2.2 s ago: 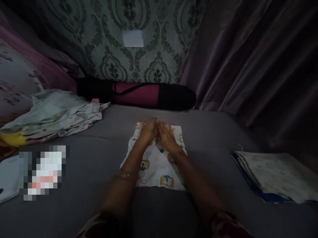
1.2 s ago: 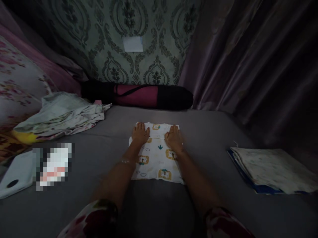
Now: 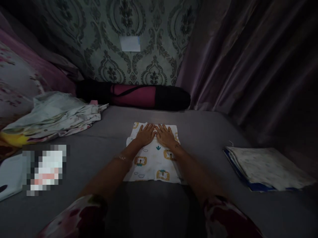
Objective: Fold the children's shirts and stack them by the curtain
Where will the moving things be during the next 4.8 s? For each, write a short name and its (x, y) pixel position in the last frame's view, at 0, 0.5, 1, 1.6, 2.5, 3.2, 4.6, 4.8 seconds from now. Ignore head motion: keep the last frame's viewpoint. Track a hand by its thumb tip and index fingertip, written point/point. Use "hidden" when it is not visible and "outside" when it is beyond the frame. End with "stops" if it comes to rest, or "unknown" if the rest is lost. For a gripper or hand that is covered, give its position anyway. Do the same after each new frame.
white lion-print children's shirt: (155, 152) (155, 152) (155, 152) (155, 152) (153, 154) (155, 145) (155, 134) (154, 135)
left hand: (155, 133)/(155, 126) (146, 134)/(143, 127) (145, 143)/(144, 132) (128, 175)/(132, 159) (114, 180)/(125, 176) (129, 149)/(129, 144) (134, 125)/(130, 124) (130, 131)/(126, 136)
right hand: (157, 134)/(155, 127) (163, 134)/(164, 128) (168, 145)/(168, 134) (176, 182)/(171, 166) (185, 183)/(178, 179) (185, 151)/(181, 149) (179, 127)/(179, 128) (183, 134)/(182, 140)

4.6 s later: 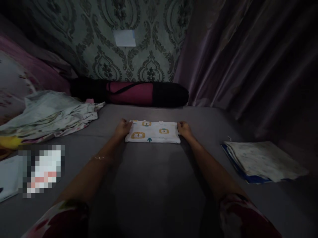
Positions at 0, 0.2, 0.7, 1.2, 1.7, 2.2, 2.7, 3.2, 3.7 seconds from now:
left hand: (132, 123)/(127, 122) (128, 129)/(124, 134) (130, 139)/(127, 141) unknown
right hand: (178, 124)/(178, 124) (181, 130)/(181, 136) (177, 141)/(178, 144) (180, 135)/(179, 136) (152, 131)/(152, 125) (156, 131)/(159, 124) (167, 128)/(171, 123) (166, 126)/(171, 121) (165, 129)/(169, 123)

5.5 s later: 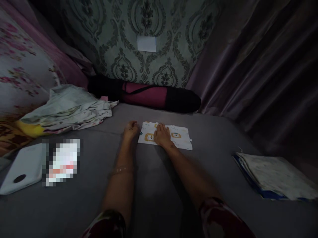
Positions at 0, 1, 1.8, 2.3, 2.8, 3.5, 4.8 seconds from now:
left hand: (136, 125)/(138, 122) (135, 124)/(137, 123) (144, 124)/(146, 122) (157, 129)/(158, 125) (157, 130)/(158, 124) (153, 130)/(156, 127) unknown
right hand: (154, 131)/(157, 124) (142, 130)/(145, 124) (154, 134)/(156, 126) (164, 133)/(166, 126) (174, 130)/(176, 125) (180, 131)/(178, 127) (188, 129)/(184, 126)

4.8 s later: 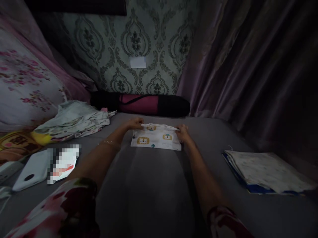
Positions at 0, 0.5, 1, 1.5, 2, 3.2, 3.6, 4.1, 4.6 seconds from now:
white lion-print children's shirt: (157, 136) (158, 139) (157, 154) stops
right hand: (177, 131)/(174, 129) (185, 143)/(178, 139) (187, 167)/(176, 165) (156, 151)/(156, 142) (159, 151)/(160, 144) (165, 148)/(168, 142) (157, 150)/(160, 143) (146, 150)/(150, 142) (137, 150)/(141, 142)

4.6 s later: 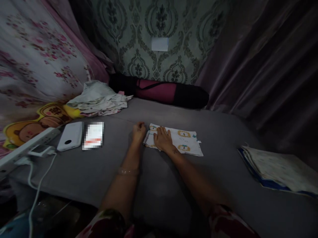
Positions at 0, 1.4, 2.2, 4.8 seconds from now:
white lion-print children's shirt: (172, 140) (172, 140) (172, 140) (194, 142)
left hand: (142, 125)/(145, 123) (144, 126)/(146, 123) (149, 127)/(151, 125) (181, 128)/(177, 128)
right hand: (155, 133)/(158, 127) (155, 131)/(158, 125) (170, 133)/(175, 129) (215, 145)/(216, 137)

